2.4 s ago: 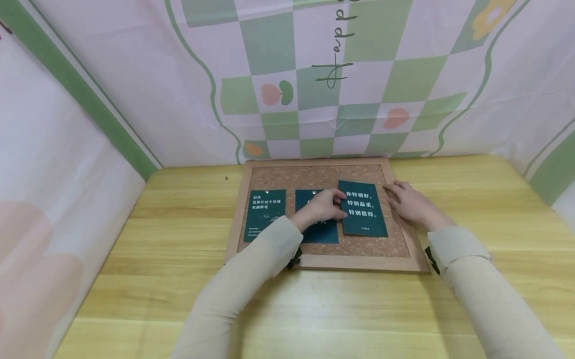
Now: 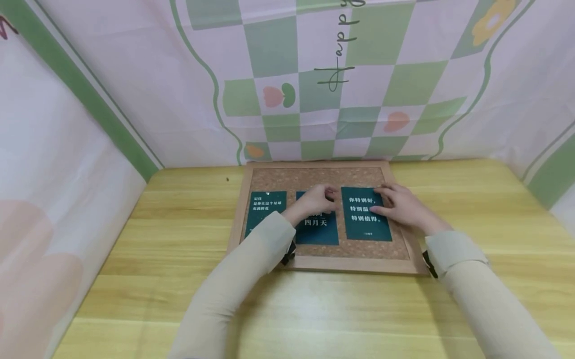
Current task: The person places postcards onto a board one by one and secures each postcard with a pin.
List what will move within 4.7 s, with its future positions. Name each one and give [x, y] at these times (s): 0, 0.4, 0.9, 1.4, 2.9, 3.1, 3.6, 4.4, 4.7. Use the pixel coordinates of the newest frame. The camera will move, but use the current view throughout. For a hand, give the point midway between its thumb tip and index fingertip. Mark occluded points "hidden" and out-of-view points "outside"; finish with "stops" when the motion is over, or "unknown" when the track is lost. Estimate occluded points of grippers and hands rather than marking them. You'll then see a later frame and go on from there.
left hand: [350, 197] [328, 177] [280, 160] [242, 165] [241, 183] [242, 179] [243, 180] stops

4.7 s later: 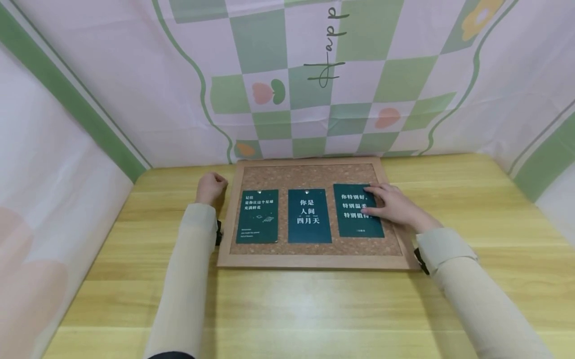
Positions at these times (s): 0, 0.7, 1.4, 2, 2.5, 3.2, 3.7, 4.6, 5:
small metal pin: hidden hidden [228, 172] [277, 164] [323, 167] [347, 183] [351, 185] stops
left hand: [237, 181] [236, 181] [242, 173] [290, 162] [336, 168] [359, 181] [362, 183] stops

